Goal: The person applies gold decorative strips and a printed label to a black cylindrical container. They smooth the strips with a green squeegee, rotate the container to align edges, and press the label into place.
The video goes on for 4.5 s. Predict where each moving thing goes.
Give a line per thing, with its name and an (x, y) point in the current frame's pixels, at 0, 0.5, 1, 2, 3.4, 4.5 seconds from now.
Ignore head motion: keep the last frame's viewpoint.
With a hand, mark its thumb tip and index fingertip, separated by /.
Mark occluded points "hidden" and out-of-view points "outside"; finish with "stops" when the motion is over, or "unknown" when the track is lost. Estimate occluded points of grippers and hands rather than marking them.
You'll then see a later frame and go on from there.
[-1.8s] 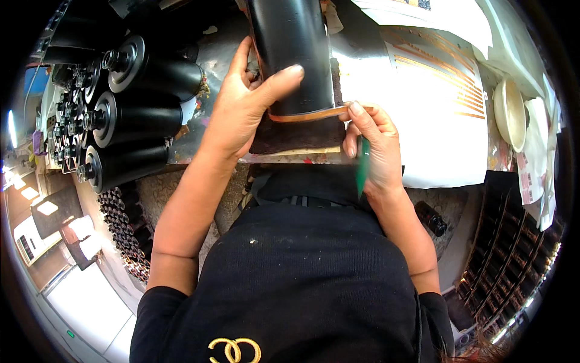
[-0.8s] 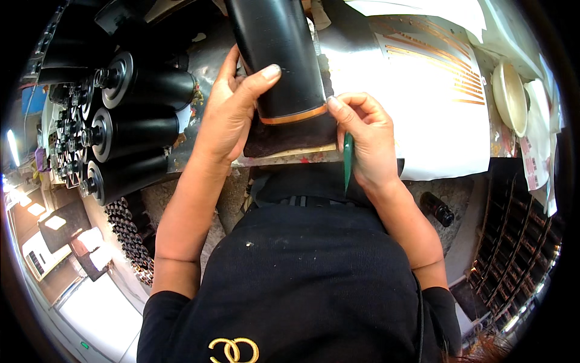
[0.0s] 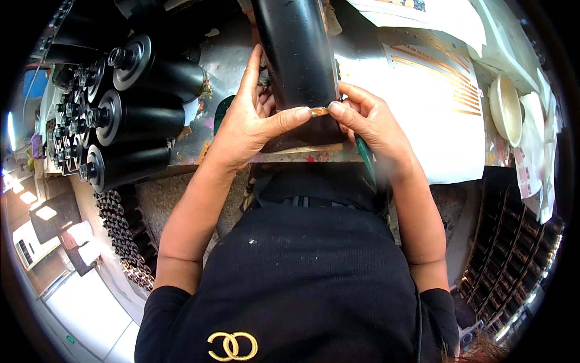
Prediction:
gold decorative strip: (315, 112) (313, 111) (320, 112) (293, 115) (292, 114) (296, 112)
green squeegee: (365, 158) (366, 154) (362, 156) (360, 159) (345, 130) (350, 129)
left hand: (311, 116)/(260, 51) (307, 110)/(271, 53) (319, 114)/(283, 54) (325, 112)/(285, 57) (303, 59)/(283, 35) (298, 50)/(282, 29)
right hand: (329, 109)/(326, 89) (332, 104)/(326, 87) (329, 106)/(326, 87) (327, 105)/(325, 89) (345, 128)/(355, 112) (350, 125)/(362, 114)

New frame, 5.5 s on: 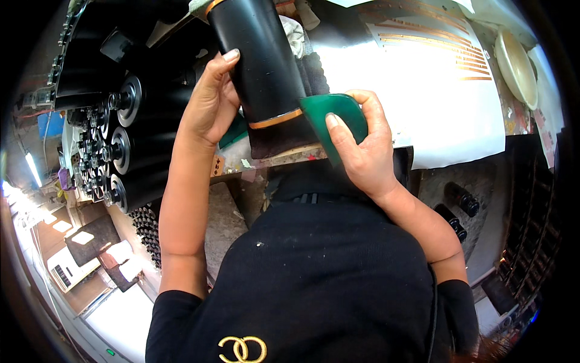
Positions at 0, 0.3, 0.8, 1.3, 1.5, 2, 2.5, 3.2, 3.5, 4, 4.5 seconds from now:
black bottle with gold bands: (257, 59) (258, 58) (257, 61) (252, 60) (240, 67) (513, 240) (468, 201) (461, 196) stops
gold decorative strip: (275, 120) (276, 120) (273, 121) (273, 123) (270, 134) hidden hidden hidden hidden hidden hidden
green squeegee: (330, 121) (330, 120) (326, 121) (343, 102) (349, 103) (461, 261) (446, 203) (448, 193) (450, 186) (454, 164) (340, 107)
black bottle: hidden hidden hidden hidden hidden hidden hidden outside outside outside (270, 53)
left hand: (244, 52)/(243, 39) (244, 52)/(242, 41) (250, 61)/(249, 47) (220, 40)/(244, 40) (216, 60)/(229, 58) (258, 44)/outside (285, 41)/(296, 31) (436, 99)/(444, 64) unknown
right hand: (331, 118)/(342, 101) (330, 120)/(340, 102) (326, 123)/(338, 100) (353, 89)/(348, 87) (314, 34)/(312, 33) (497, 210)/(503, 193) (458, 188)/(462, 191) (455, 191)/(458, 191) (507, 170)/(501, 164) (476, 117)/(464, 118) (284, 51)/(304, 16)

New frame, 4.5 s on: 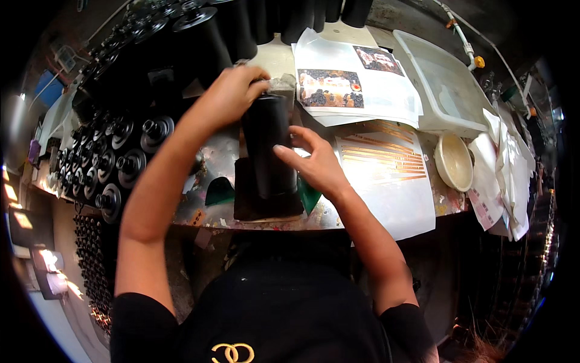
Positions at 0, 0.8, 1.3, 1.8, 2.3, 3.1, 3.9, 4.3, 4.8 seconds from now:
green squeegee: (308, 194) (362, 163) (461, 146) (456, 110) (476, 104) (327, 145) (352, 183) (318, 141) (323, 193)
black bottle: (270, 145) (275, 145) (266, 148) (260, 155) (273, 146) (266, 146) stops
black and gold printed label: (331, 89) (350, 101) (433, 106) (441, 99) (459, 91) (275, 151) (280, 171) (277, 146) (272, 147)
left hand: (264, 76)/(264, 68) (265, 139)/(266, 128) (245, 142)/(262, 141) (237, 150)/(254, 148) (283, 211)/(243, 136) (250, 175)/(238, 122) (249, 151)/(240, 138) (244, 113)/(238, 99) (266, 177)/(252, 142)
right hand: (286, 150)/(301, 127) (373, 125)/(373, 127) (460, 110)/(459, 95) (450, 94)/(453, 99) (470, 73)/(467, 71) (286, 103)/(285, 113) (294, 131)/(297, 128) (294, 100)/(295, 100) (287, 164)/(281, 165)

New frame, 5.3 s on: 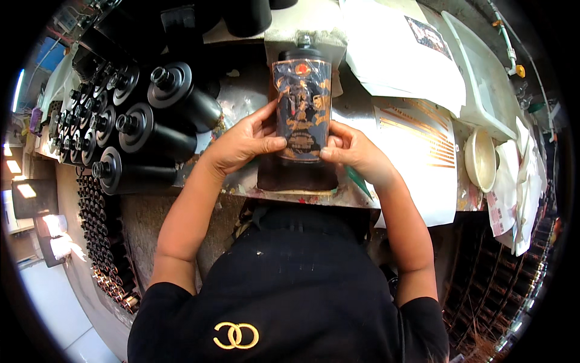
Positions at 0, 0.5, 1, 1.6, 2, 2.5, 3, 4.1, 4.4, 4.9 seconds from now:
green squeegee: (358, 181) (360, 173) (361, 166) (362, 182) (349, 204) (350, 202) (348, 200) (351, 149) (354, 147) (358, 178)
left hand: (288, 140)/(289, 99) (298, 82)/(292, 72) (285, 109)/(288, 93) (283, 121)/(279, 100) (282, 124)/(276, 101) (283, 125)/(274, 102) (282, 124)/(275, 102) (297, 90)/(298, 75) (298, 81)/(304, 76) (296, 137)/(292, 106)
right hand: (320, 154)/(312, 125) (326, 88)/(314, 101) (328, 124)/(314, 124) (330, 153)/(318, 133) (336, 161)/(328, 148) (336, 160)/(328, 149) (334, 159)/(328, 148) (326, 93)/(320, 114) (326, 94)/(319, 111) (322, 142)/(313, 134)

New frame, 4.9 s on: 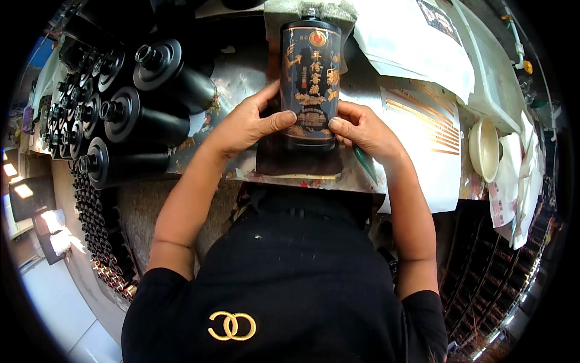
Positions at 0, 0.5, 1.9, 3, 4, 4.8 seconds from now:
green squeegee: (364, 162) (369, 163) (361, 125) (360, 119) hidden hidden
left hand: (299, 117)/(293, 83) (299, 141)/(285, 75) (283, 54)/(296, 52) (283, 72)/(283, 55) (287, 43)/(313, 53) (308, 32)/(309, 46)
right hand: (327, 122)/(316, 114) (330, 124)/(318, 108) (347, 65)/(324, 93) (343, 81)/(325, 89) (340, 42)/(317, 65) (331, 42)/(322, 71)

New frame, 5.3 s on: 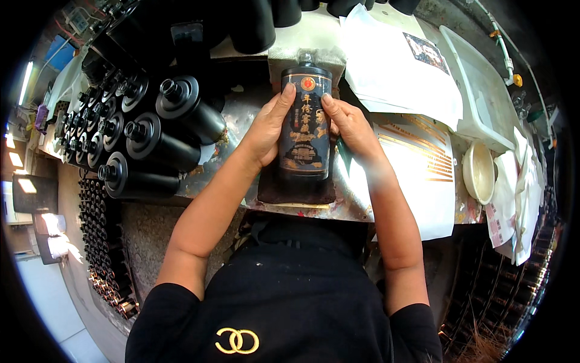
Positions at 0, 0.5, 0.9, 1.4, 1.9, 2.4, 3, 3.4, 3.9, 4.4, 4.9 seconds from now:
green squeegee: hidden (357, 159) (357, 182) (360, 184) (342, 183) (339, 188) (336, 190) (354, 194) (344, 193) (336, 184) (340, 188)
left hand: (288, 84)/(310, 95) (281, 91)/(306, 102) (293, 136)/(297, 117) (303, 167)/(295, 122) (305, 142)/(274, 94) (308, 129)/(277, 86) (305, 124)/(279, 80) (284, 143)/(283, 119) (291, 153)/(267, 98) (313, 140)/(291, 87) (300, 139)/(278, 87)
right hand: (323, 98)/(316, 118) (341, 105)/(318, 122) (323, 151)/(315, 134) (325, 167)/(315, 133) (321, 136)/(348, 90) (313, 136)/(336, 89) (312, 135)/(336, 87) (323, 157)/(317, 142) (324, 145)/(351, 99) (307, 135)/(326, 86) (325, 132)/(345, 91)

